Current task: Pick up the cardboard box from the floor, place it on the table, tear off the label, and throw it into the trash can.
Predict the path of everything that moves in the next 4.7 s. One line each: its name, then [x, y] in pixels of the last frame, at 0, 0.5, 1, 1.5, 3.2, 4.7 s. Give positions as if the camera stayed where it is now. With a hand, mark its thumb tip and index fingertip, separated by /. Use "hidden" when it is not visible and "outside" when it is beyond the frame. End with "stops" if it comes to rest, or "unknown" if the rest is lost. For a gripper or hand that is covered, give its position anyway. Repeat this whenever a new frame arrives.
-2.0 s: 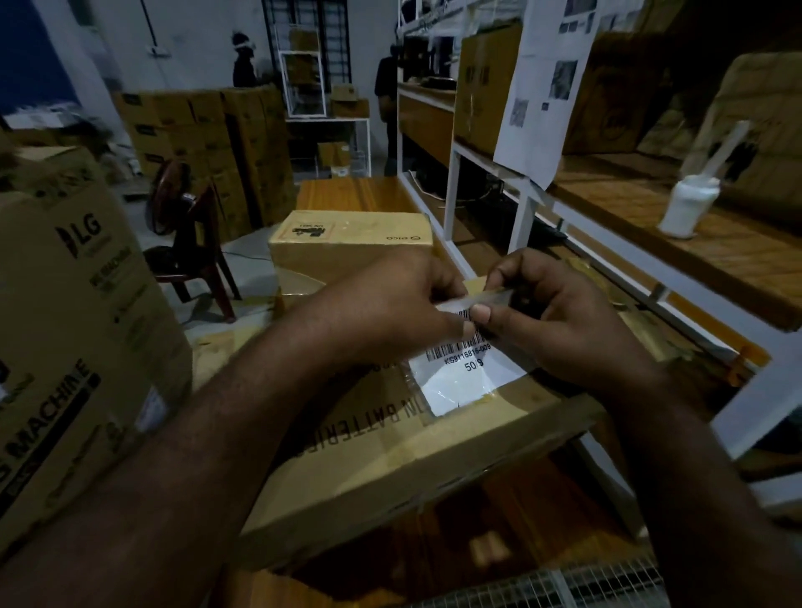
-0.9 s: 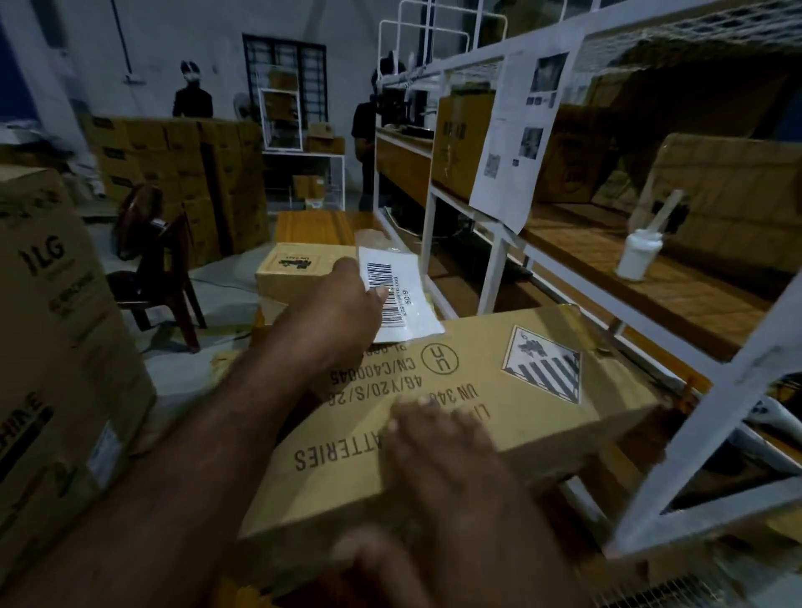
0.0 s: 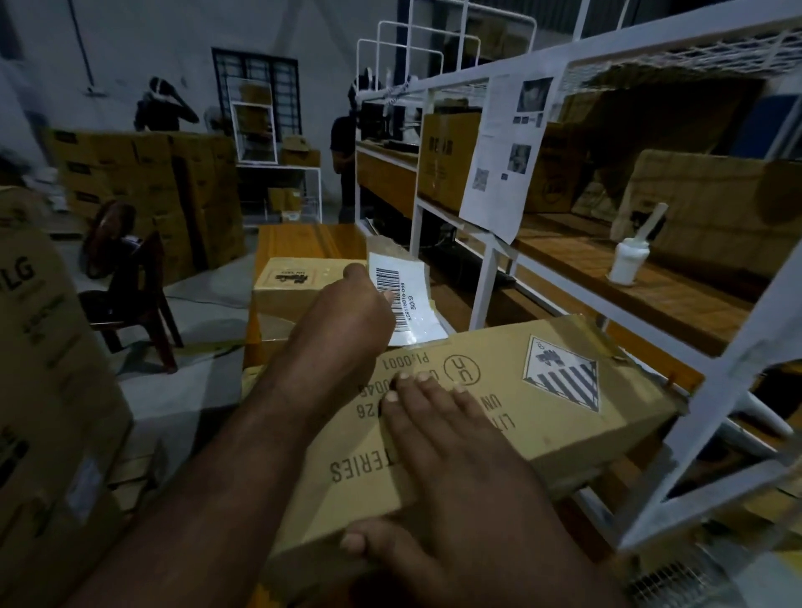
large lithium ion batteries cardboard box: [457, 420] [453, 429] [462, 412] [460, 411] [378, 153] [373, 237]
white barcode label 50/9: [405, 298] [406, 299] [393, 294] [392, 288] [178, 38] [321, 304]
left hand: [389, 285]/[370, 276] [393, 282]/[377, 272] [384, 280]/[374, 281] [383, 272]/[368, 272] [157, 60]/[136, 50] [301, 313]/[304, 310]
right hand: [340, 520]/[373, 380] [462, 398]/[508, 332] [415, 480]/[413, 382] [438, 459]/[449, 352] [500, 155]/[531, 106] [351, 310]/[351, 297]

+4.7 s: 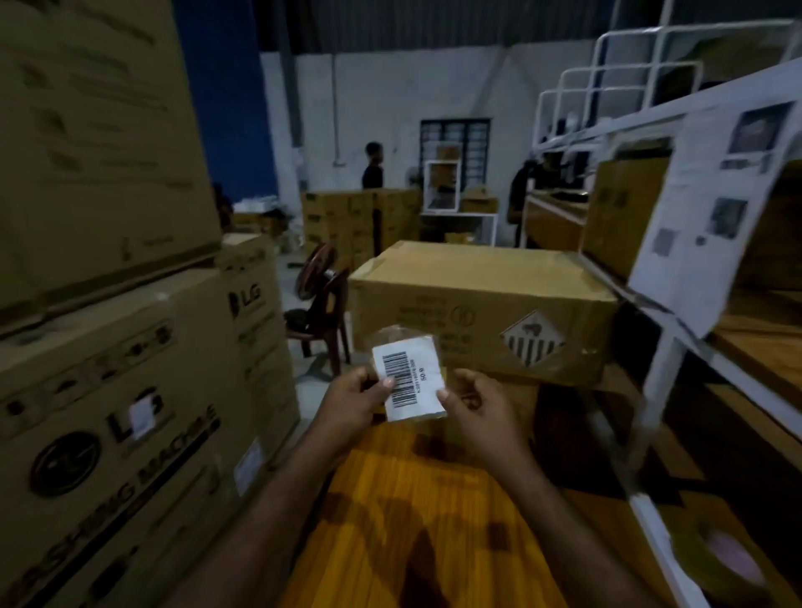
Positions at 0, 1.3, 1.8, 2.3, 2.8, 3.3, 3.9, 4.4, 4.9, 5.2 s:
white barcode label 50/9: [410, 377] outside outside outside hidden hidden hidden hidden hidden hidden
right hand: [441, 390]/[448, 373] outside outside outside unknown

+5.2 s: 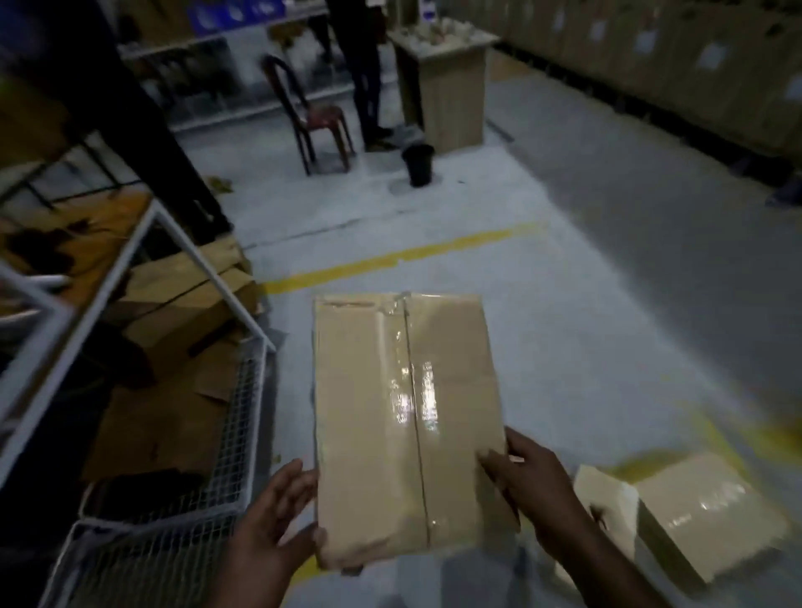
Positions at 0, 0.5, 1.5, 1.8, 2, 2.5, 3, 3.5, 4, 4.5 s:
Pico cardboard box with peeled patches: [407, 426] [304, 513] hidden hidden hidden outside stops
white barcode label 50/39: hidden [315, 405] hidden hidden hidden hidden outside outside outside hidden
left hand: [346, 533]/[308, 466] outside unknown
right hand: [480, 448]/[477, 433] outside/[394, 527] unknown

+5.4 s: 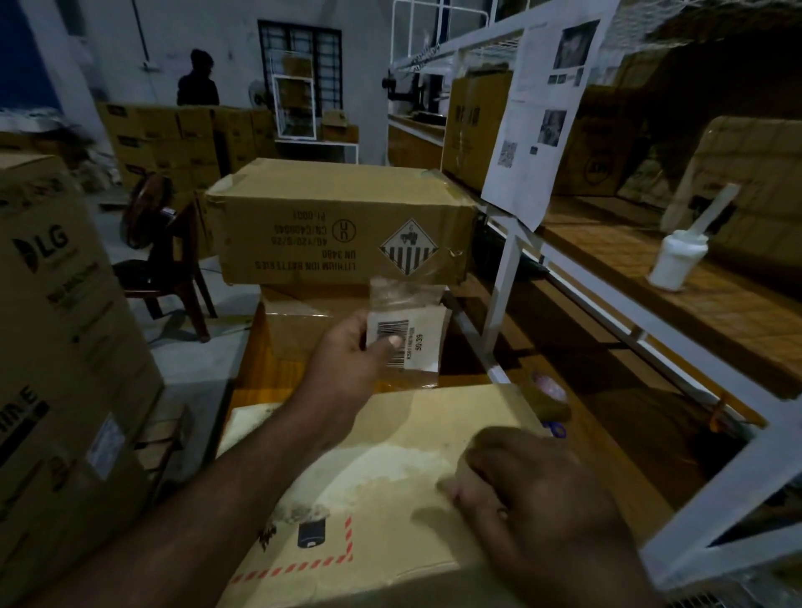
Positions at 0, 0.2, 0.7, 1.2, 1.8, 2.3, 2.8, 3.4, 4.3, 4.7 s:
Pico cardboard box with peeled patches: [401, 495] [401, 495] [401, 495] [401, 495] [378, 464] [348, 434] [351, 402] [354, 376] [389, 333] [389, 333]
white barcode label 50/39: [406, 338] [423, 345] [405, 342] [403, 339] [387, 307] [332, 299] [317, 306] [291, 315] [337, 314] [247, 393]
left hand: [395, 338]/[408, 323] [408, 341]/[422, 329] [392, 331]/[404, 319] [387, 327]/[402, 316] [382, 304]/[374, 285] [321, 297]/[318, 282] [307, 305]/[306, 292] [278, 314]/[281, 298] [320, 314]/[317, 303] [210, 374]/[193, 348]
right hand: [448, 469]/[450, 458] [399, 515]/[423, 431] [458, 480]/[433, 437] [440, 509]/[431, 413] [357, 532]/[368, 447] [331, 415]/[350, 380] [342, 369]/[353, 326] [358, 342]/[364, 320] [356, 327]/[361, 297] [274, 382]/[254, 366]

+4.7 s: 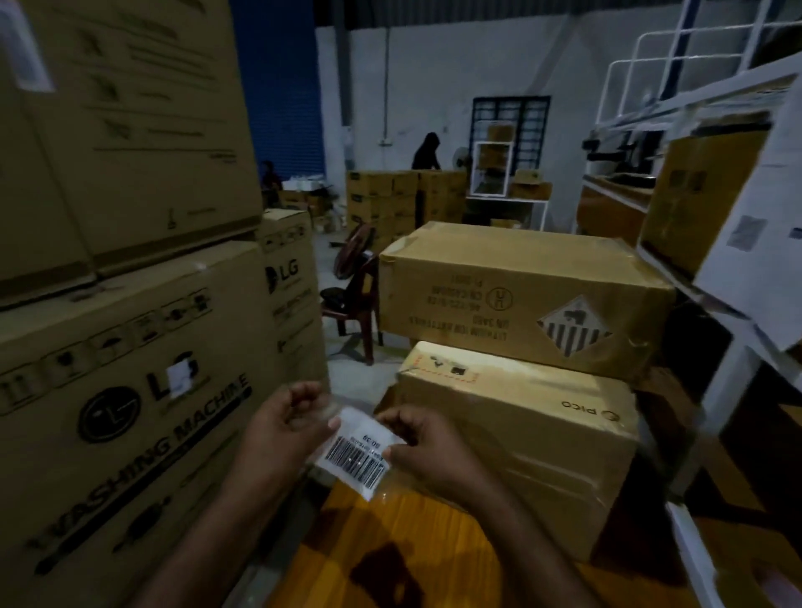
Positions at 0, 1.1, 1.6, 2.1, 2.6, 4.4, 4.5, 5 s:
white barcode label 50/39: [358, 451] outside outside outside outside hidden hidden hidden
left hand: [333, 423]/[327, 395] outside outside outside outside unknown
right hand: [385, 449]/[372, 426] outside outside outside outside unknown

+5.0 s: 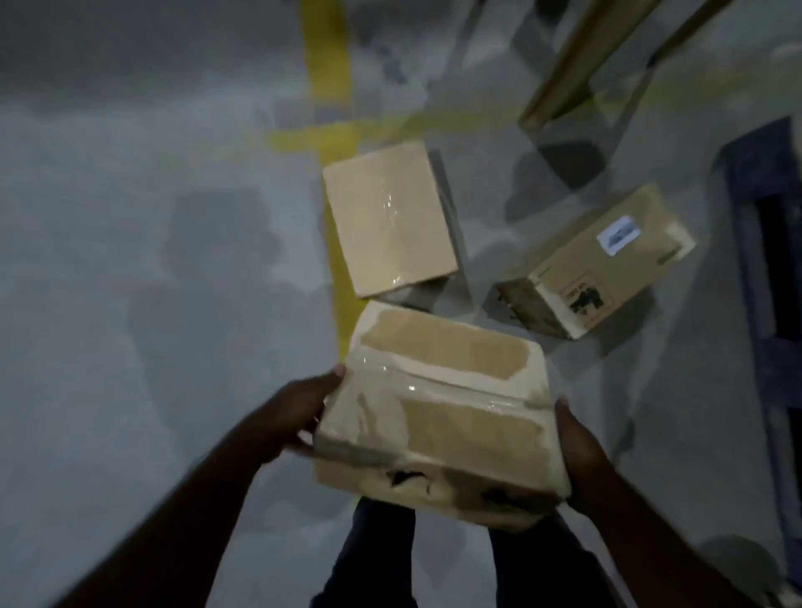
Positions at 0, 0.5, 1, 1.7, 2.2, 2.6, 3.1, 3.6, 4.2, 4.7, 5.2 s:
Pico cardboard box with puncture hole: [439, 411] [410, 504] hidden hidden hidden hidden hidden hidden hidden hidden hidden
left hand: [344, 365]/[348, 397] outside/[111, 555] unknown
right hand: [558, 396]/[524, 421] [735, 485]/[613, 480] unknown

